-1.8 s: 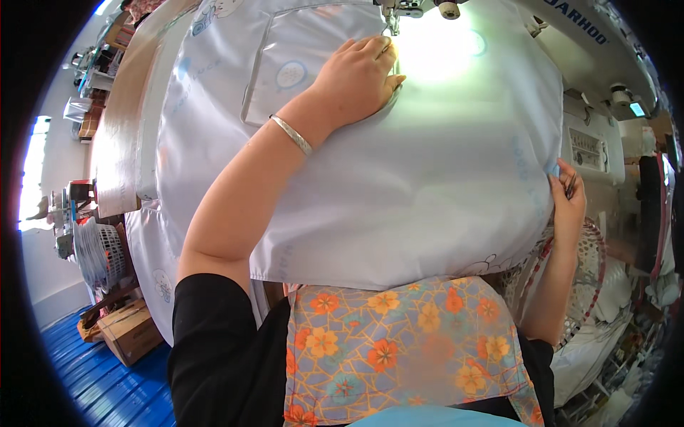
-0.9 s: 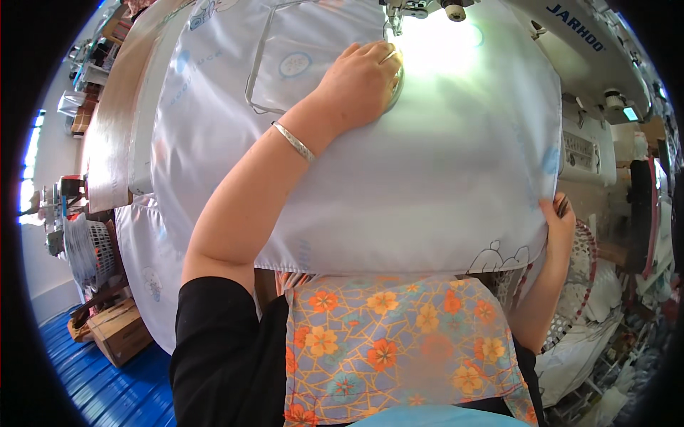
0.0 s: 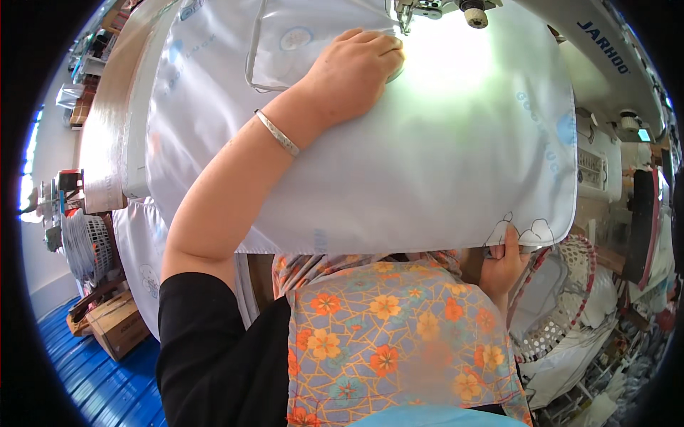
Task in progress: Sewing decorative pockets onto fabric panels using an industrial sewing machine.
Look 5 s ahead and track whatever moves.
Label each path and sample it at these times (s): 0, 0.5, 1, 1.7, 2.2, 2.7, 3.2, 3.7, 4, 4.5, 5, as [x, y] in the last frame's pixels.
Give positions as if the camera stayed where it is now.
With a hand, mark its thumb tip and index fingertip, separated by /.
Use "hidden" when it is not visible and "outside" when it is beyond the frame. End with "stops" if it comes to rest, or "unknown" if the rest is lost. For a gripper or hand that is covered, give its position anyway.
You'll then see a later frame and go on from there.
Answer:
white printed fabric panel: [369, 128] [370, 131] [370, 119] [353, 118] [358, 111] [349, 123] [349, 126] [338, 127] [342, 126] [341, 128] [339, 120]
white pocket with gray trim: [315, 41] [319, 40] [314, 32] [300, 36] [295, 21] [288, 39] [296, 54] [297, 62] [319, 56] [324, 60] [319, 49]
metal thread snips: [493, 253] [486, 248] [528, 219] [479, 220] [437, 220] [510, 210] [562, 153] [529, 112] [414, 100] [416, 106] [422, 113]
left hand: [387, 66]/[401, 57] [386, 72]/[403, 60] [381, 56]/[397, 49] [381, 52]/[387, 47] [376, 49]/[386, 44] [380, 54]/[390, 45] [399, 67]/[397, 42] [400, 84]/[401, 59] [305, 101]/[310, 73] [234, 122]/[246, 103] [225, 110]/[238, 94]
right hand: [509, 226]/[511, 229] [495, 222]/[509, 215] [513, 199]/[537, 187] [550, 104]/[564, 93] [414, 219]/[410, 210] [484, 203]/[480, 191] [538, 150]/[532, 139] [510, 112]/[507, 93] [421, 95]/[408, 84] [426, 98]/[415, 89] [425, 102]/[411, 87]

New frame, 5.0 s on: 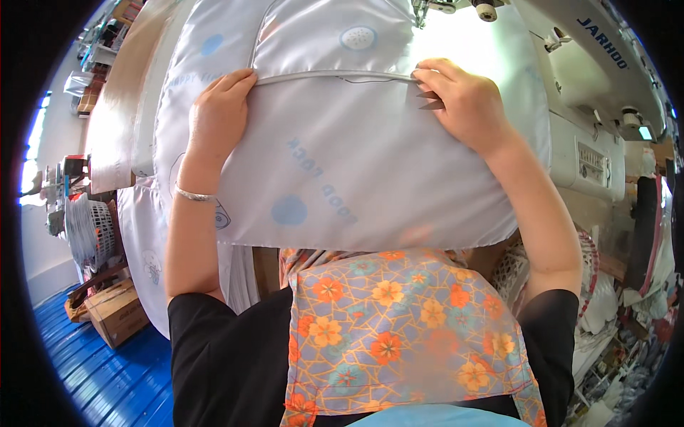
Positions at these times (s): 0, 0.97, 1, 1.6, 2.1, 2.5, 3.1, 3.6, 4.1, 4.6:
white printed fabric panel: [353, 101] [354, 100] [355, 99] [355, 84] [356, 71] [347, 67] [296, 77] [307, 60] [314, 41] [282, 8]
white pocket with gray trim: [337, 34] [341, 32] [342, 31] [341, 21] [338, 14] [330, 8] outside outside outside outside
metal thread snips: [432, 101] [428, 85] [429, 86] [434, 67] [443, 56] [460, 56] [284, 32] [443, 68] [551, 121] hidden
left hand: [240, 91]/[254, 76] [240, 82]/[252, 68] [240, 82]/[252, 68] [245, 60]/[256, 49] [251, 43]/[260, 34] [233, 49]/[244, 33] [251, 39]/[249, 38] [219, 70]/[217, 70] [322, 166]/[331, 131] [362, 79]/[376, 51]
right hand: [435, 91]/[422, 76] [430, 81]/[428, 77] [431, 82]/[428, 78] [436, 66]/[422, 52] [445, 54]/[431, 40] [462, 56]/[450, 41] [283, 42]/[293, 28] [424, 76]/[430, 57] [538, 119]/[539, 101] [506, 35]/[510, 36]

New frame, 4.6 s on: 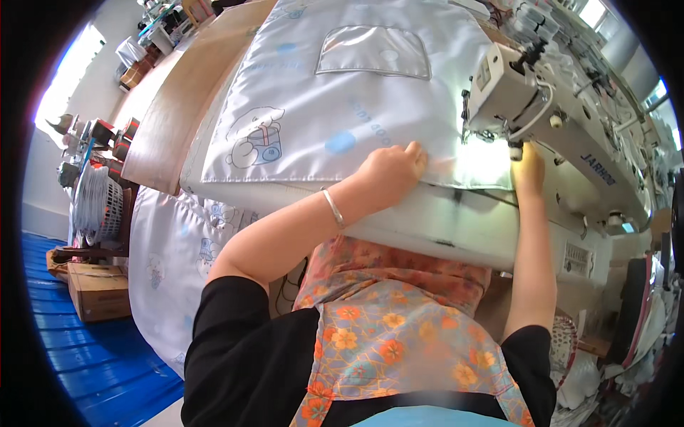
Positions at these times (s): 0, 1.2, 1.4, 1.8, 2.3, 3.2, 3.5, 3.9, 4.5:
white printed fabric panel: [171, 262] [190, 288] [178, 293] [243, 274] [278, 215] [393, 213] [359, 194] [399, 207] [392, 198]
left hand: [401, 174]/[416, 152] [246, 280]/[239, 266] [202, 277]/[204, 279] [178, 123]/[178, 115] [422, 126]/[422, 114] [338, 149]/[343, 127] [440, 160]/[445, 138] [287, 148]/[286, 127] [227, 134]/[216, 122]
right hand: [516, 146]/[519, 146] [526, 181]/[524, 176] [527, 178]/[525, 173] [472, 191]/[466, 176] [434, 259]/[421, 236] [502, 250]/[491, 236] [475, 196]/[466, 182] [523, 240]/[521, 227] [529, 262]/[531, 249]

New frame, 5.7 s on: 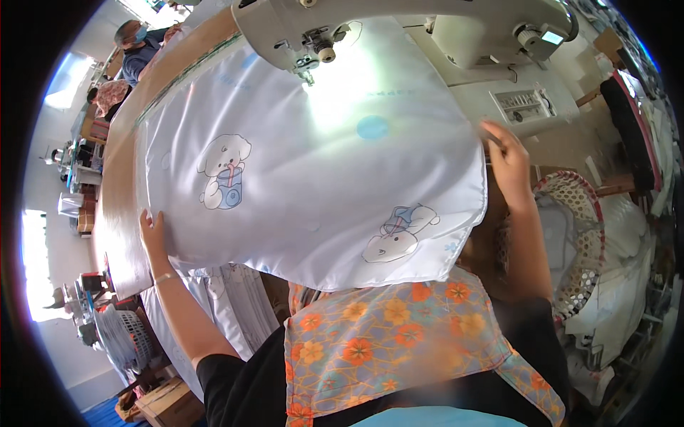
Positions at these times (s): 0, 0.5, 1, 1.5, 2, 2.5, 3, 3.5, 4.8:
white printed fabric panel: [315, 165] [312, 181] [319, 159] [322, 173] [289, 181] stops
white pocket with gray trim: hidden hidden [548, 235] [548, 197] [340, 242] [293, 232] [325, 240] [326, 242] [274, 163]
metal thread snips: hidden hidden hidden hidden [361, 186] [366, 182] [370, 178] [375, 173] [334, 99]
left hand: [158, 217]/[147, 214] [197, 275]/[191, 266] [211, 174]/[198, 153] [330, 210]/[339, 165] [285, 207]/[295, 181] [284, 168]/[281, 155] [316, 178]/[319, 172] [321, 187]/[320, 182] [323, 113]/[313, 97]
right hand: [487, 144]/[482, 134] [457, 199]/[462, 198] [517, 236]/[522, 235] [558, 182]/[557, 188] [346, 174]/[320, 146] [345, 185]/[351, 192] [338, 172]/[331, 160] [342, 178]/[337, 175] [338, 98]/[323, 92]

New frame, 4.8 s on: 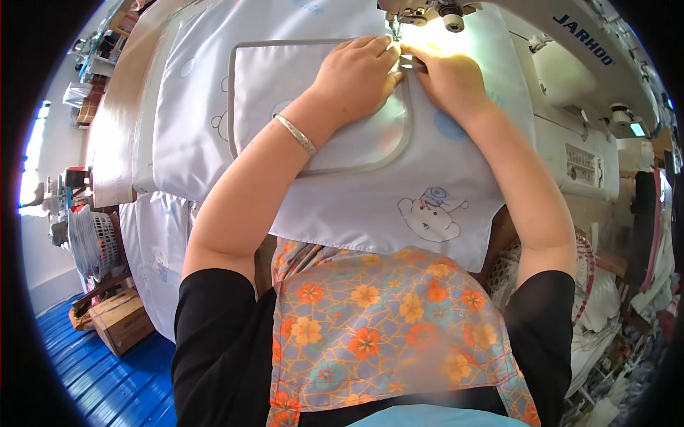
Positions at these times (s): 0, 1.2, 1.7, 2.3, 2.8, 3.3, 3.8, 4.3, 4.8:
white printed fabric panel: [342, 133] [342, 141] [332, 135] [315, 142] [335, 129] [342, 129] [342, 136] [340, 138] [345, 126]
white pocket with gray trim: [318, 105] [319, 98] [312, 73] [306, 76] [314, 73] [319, 74] [313, 77] [310, 78] [309, 58]
metal thread snips: [415, 64] [420, 125] [415, 98] [419, 129] [419, 134] [422, 135] [510, 221] [496, 243] [488, 267]
left hand: [398, 73]/[394, 51] [165, 196]/[169, 192] [164, 156]/[147, 143] [251, 134]/[257, 121] [332, 102]/[332, 68] [392, 109]/[406, 83] [387, 104]/[400, 90] [381, 103]/[398, 93] [374, 76]/[395, 68]
right hand: [420, 65]/[406, 51] [423, 115]/[406, 103] [421, 94]/[404, 80] [413, 117]/[405, 108] [421, 122]/[402, 110] [428, 127]/[412, 114] [491, 214]/[495, 212] [481, 241]/[483, 233] [498, 239]/[499, 240]

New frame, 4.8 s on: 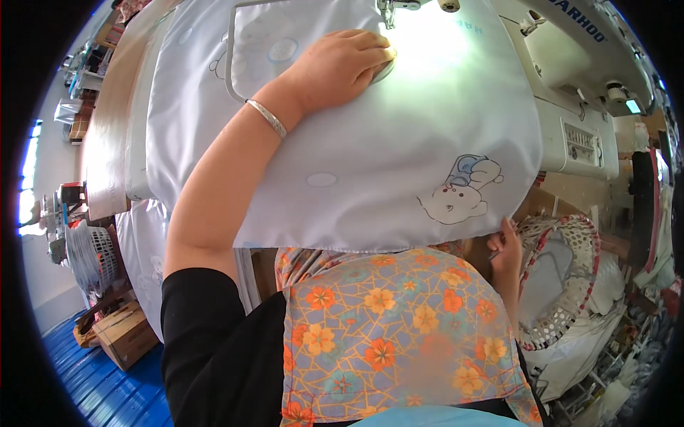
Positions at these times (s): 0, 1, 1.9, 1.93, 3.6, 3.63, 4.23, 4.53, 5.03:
white printed fabric panel: [342, 117] [355, 121] [340, 120] [341, 120] [361, 114] [362, 114] [359, 110] stops
white pocket with gray trim: [305, 48] [293, 32] [290, 62] [291, 61] [312, 61] [312, 61] [308, 42] [306, 37] [303, 32]
metal thread snips: [495, 252] [528, 210] [558, 151] [553, 168] [495, 244] [488, 244] [482, 239] [492, 229] [541, 192]
left hand: [370, 62]/[391, 54] [375, 42]/[387, 35] [379, 49]/[381, 40] [380, 48]/[381, 39] [390, 78]/[395, 59] [389, 77]/[395, 58] [378, 61]/[388, 53] [372, 54]/[384, 47] [372, 50]/[385, 45]
right hand: [502, 222]/[504, 224] [514, 189]/[531, 175] [548, 132]/[559, 119] [543, 152]/[555, 139] [509, 215]/[510, 216] [504, 215]/[505, 217] [497, 209]/[503, 213] [504, 198]/[513, 199] [525, 173]/[542, 160]

